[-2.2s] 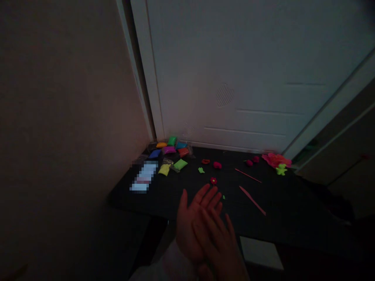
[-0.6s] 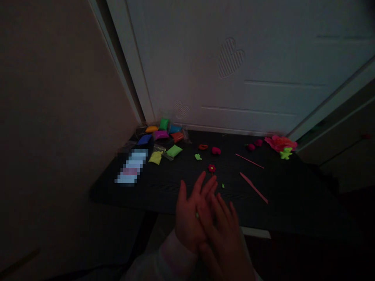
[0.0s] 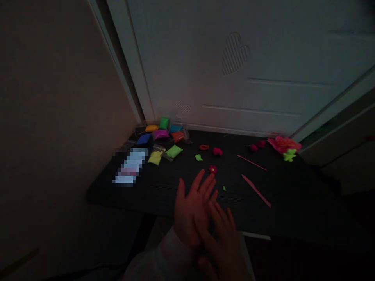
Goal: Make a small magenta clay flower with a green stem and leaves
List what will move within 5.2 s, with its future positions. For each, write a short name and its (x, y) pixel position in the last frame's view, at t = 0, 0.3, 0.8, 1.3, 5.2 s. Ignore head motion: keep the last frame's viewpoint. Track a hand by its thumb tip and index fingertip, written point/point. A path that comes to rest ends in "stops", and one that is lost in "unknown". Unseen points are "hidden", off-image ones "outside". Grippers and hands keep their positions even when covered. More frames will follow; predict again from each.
small green clay leaf piece: (199, 219) (200, 218) hidden hidden (212, 195)
left hand: (183, 178)/(204, 170) (187, 180)/(207, 173) (175, 174)/(187, 170) (176, 174)/(188, 171) unknown
right hand: (196, 256)/(196, 216) (203, 223)/(198, 212) (213, 196)/(209, 192) (212, 212)/(209, 195) (236, 194)/(230, 190)

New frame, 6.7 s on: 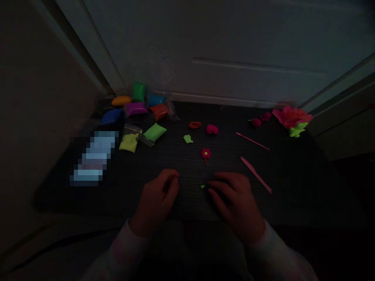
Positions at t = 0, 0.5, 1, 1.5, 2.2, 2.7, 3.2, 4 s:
left hand: (176, 180)/(179, 177) (178, 183)/(182, 181) (178, 182)/(183, 181) (179, 183)/(183, 181) (180, 183)/(183, 182) (180, 183)/(183, 182) (180, 183)/(184, 182) (171, 170)/(180, 169)
right hand: (213, 192)/(209, 185) (211, 192)/(206, 183) (207, 190)/(209, 186) (207, 203)/(205, 185) (206, 204)/(206, 184) (204, 206)/(203, 184) (200, 213)/(199, 189) (201, 190)/(200, 186)

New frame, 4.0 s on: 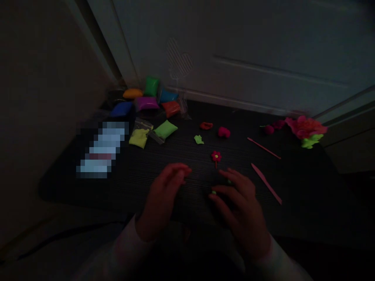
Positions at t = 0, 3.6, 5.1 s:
small green clay leaf piece: (214, 192) (214, 208) (209, 191)
left hand: (183, 170)/(191, 169) (202, 171)/(229, 175) (177, 167)/(185, 165)
right hand: (212, 193)/(211, 188) (264, 275)/(254, 183) (212, 208)/(211, 186)

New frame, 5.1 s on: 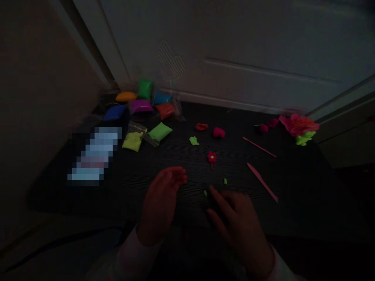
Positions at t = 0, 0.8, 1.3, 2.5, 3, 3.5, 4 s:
small green clay leaf piece: (206, 194) (209, 188) (210, 188) (209, 187) (208, 188) stops

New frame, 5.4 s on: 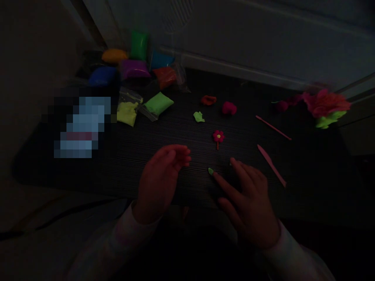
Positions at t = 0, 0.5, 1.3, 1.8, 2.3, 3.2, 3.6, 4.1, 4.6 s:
small green clay leaf piece: (211, 171) (212, 171) (217, 154) (212, 144) (211, 145) (215, 144) (214, 144) (214, 143) (217, 143)
left hand: (174, 150)/(184, 149) (188, 156)/(194, 152) (214, 155)/(215, 153) (208, 143)/(209, 139) (209, 146)/(211, 144) (211, 147)/(211, 146) (212, 149)/(216, 148) (213, 149)/(215, 149) (211, 145)/(216, 145)
right hand: (221, 196)/(215, 175) (222, 198)/(218, 175) (255, 190)/(254, 170) (256, 191)/(253, 172) (235, 152)/(226, 150) (223, 150)/(218, 149) stops

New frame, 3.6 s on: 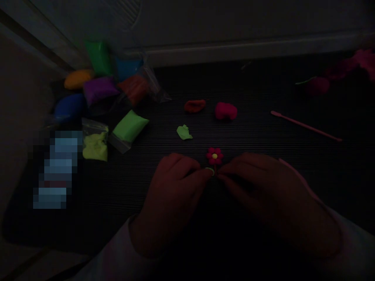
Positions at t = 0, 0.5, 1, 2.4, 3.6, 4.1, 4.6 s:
small green clay leaf piece: (210, 170) (209, 169) (212, 171) (210, 171) (213, 172) (216, 173) (218, 172)
left hand: (206, 178)/(212, 175) (207, 178)/(212, 176) (203, 175)/(211, 173) (207, 183)/(214, 179) (206, 174)/(208, 171) (207, 171)/(210, 166) (213, 172)/(224, 147)
right hand: (224, 177)/(218, 176) (223, 176)/(217, 175) (224, 178)/(218, 176) (230, 180)/(222, 179) (226, 180)/(222, 175) (235, 178)/(231, 173) (226, 178)/(223, 173)

